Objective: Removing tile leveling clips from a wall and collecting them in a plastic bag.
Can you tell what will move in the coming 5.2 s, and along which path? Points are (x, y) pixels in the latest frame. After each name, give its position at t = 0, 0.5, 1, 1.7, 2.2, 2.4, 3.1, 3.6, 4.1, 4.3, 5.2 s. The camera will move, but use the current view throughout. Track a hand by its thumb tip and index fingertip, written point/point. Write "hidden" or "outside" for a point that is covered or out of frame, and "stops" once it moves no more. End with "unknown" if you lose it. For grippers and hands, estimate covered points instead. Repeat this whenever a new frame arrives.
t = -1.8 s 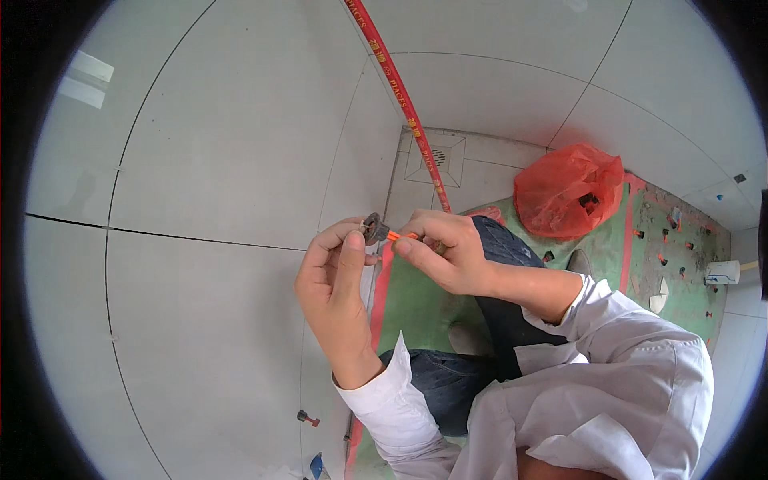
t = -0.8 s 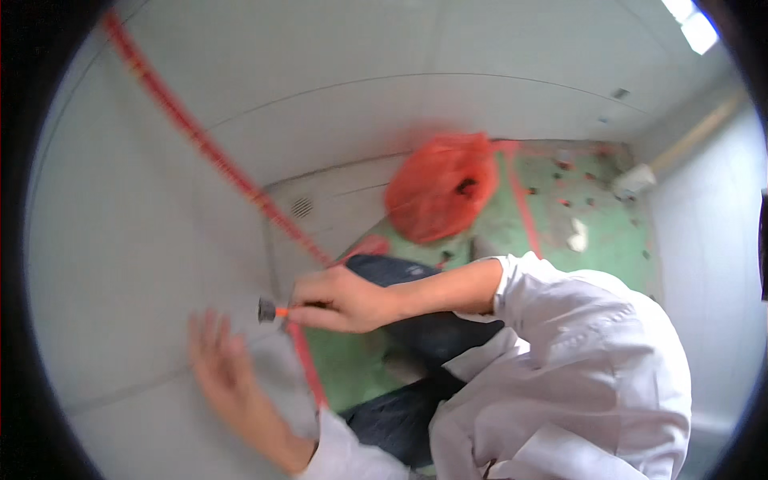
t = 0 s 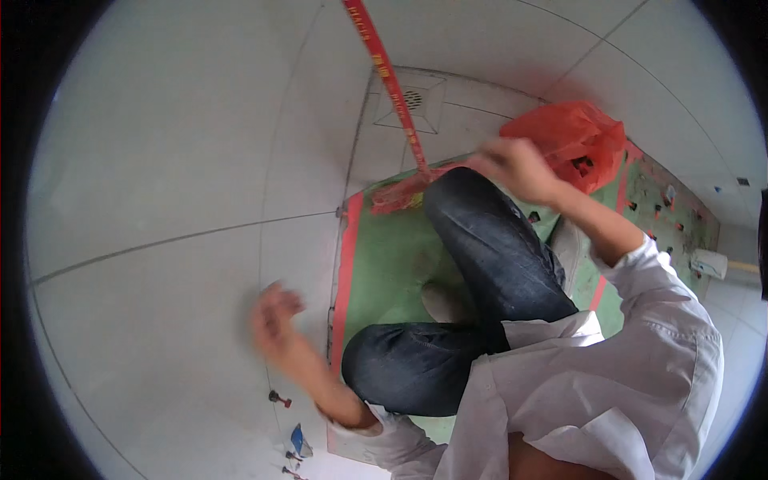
red-handled tile leveling clip: (341, 214) (341, 214) (308, 213) (338, 198) (324, 219) (342, 213) (577, 160) hidden hidden hidden hidden
small black clip piece: hidden hidden hidden hidden hidden (370, 235) (371, 269) hidden hidden hidden hidden
left hand: (278, 292)/(278, 277) (355, 262)/(356, 254) (339, 224)/(337, 216) (358, 211)/(352, 215) (352, 212)/(350, 211) (376, 224)/(364, 219) (377, 258)/(375, 256) (353, 276)/(353, 267) (295, 325)/(313, 308) unknown
right hand: (476, 166)/(484, 165) (351, 214)/(348, 206) (327, 220)/(328, 218) (340, 215)/(348, 208) (336, 221)/(344, 215) (358, 214)/(360, 210) (577, 166)/(577, 163) (441, 169)/(440, 162) (335, 282)/(314, 259) unknown

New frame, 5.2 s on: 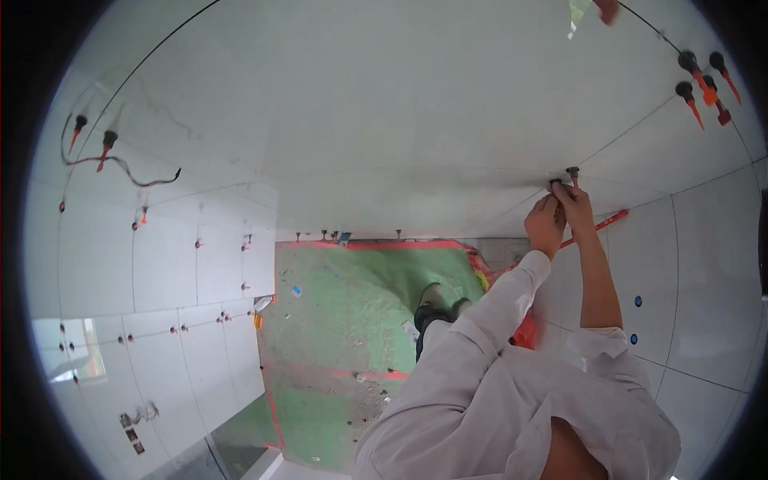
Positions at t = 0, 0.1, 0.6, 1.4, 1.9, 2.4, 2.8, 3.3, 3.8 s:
orange-handled tile leveling clip: (554, 186) (558, 185) (553, 184) hidden hidden hidden hidden hidden (569, 201)
left hand: (560, 201)/(554, 203) (562, 198)/(556, 201) (546, 202)/(541, 200) (560, 185)/(558, 189) (572, 187)/(567, 186) (555, 183)/(557, 186) (560, 181)/(562, 190) (553, 197)/(542, 199) (410, 287)/(410, 289)
right hand: (554, 183)/(552, 192) (562, 180)/(546, 186) (543, 185)/(535, 194) (579, 175)/(566, 181) (559, 169)/(567, 177) (543, 171)/(553, 179) (560, 166)/(541, 173) (564, 171)/(565, 181) (572, 169)/(565, 176)

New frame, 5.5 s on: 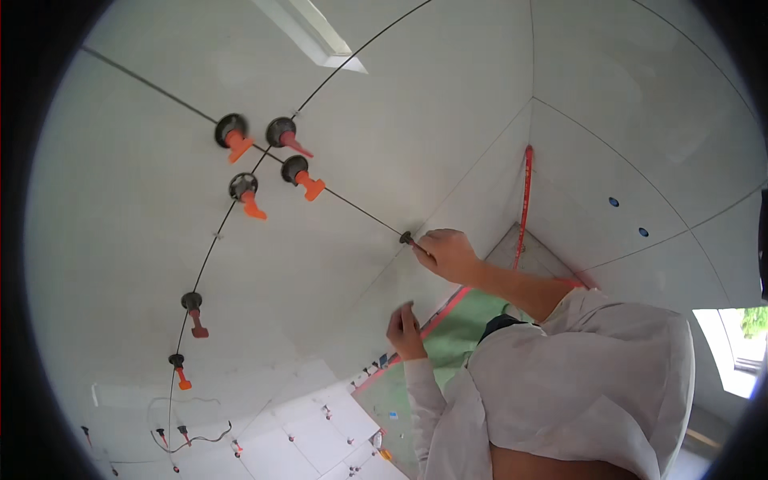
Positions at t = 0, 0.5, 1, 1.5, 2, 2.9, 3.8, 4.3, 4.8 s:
red-handled tile leveling clip: (409, 240) (401, 247) (400, 247) (402, 244) (407, 241) (400, 244) (398, 245) (400, 245) (380, 265)
small black clip piece: hidden hidden hidden hidden (270, 401) (257, 383) (256, 375) stops
left hand: (402, 314)/(411, 315) (395, 248)/(408, 258) (403, 279)/(409, 279) (362, 348)/(369, 345) (265, 380)/(270, 371) (249, 366)/(249, 359) (246, 354)/(249, 348) stops
right hand: (410, 253)/(420, 260) (410, 259)/(420, 261) (408, 254)/(413, 273) (413, 255)/(424, 254) (416, 255)/(423, 248) (405, 250)/(415, 262) (405, 260)/(419, 257) (410, 254)/(420, 256) (392, 274)/(393, 290)

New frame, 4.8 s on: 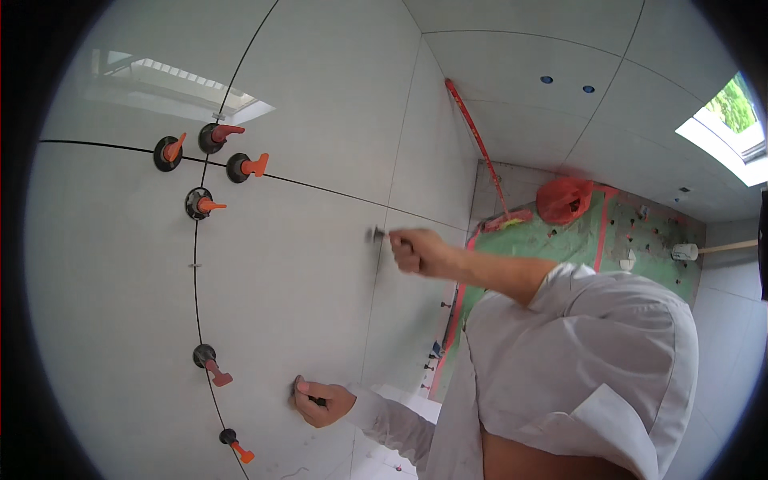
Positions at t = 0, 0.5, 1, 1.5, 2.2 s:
red-handled tile leveling clip: (378, 235) (436, 230) hidden hidden hidden
small black clip piece: (317, 401) (367, 358) (412, 316) (401, 272) (387, 210)
left hand: (296, 383)/(298, 378) (303, 384)/(313, 374) (400, 301)/(404, 293) (487, 251)/(490, 241) (465, 299)/(467, 294)
right hand: (394, 237)/(403, 253) (446, 225)/(448, 243) (559, 267)/(569, 264) (500, 275)/(494, 256) (398, 218)/(388, 202)

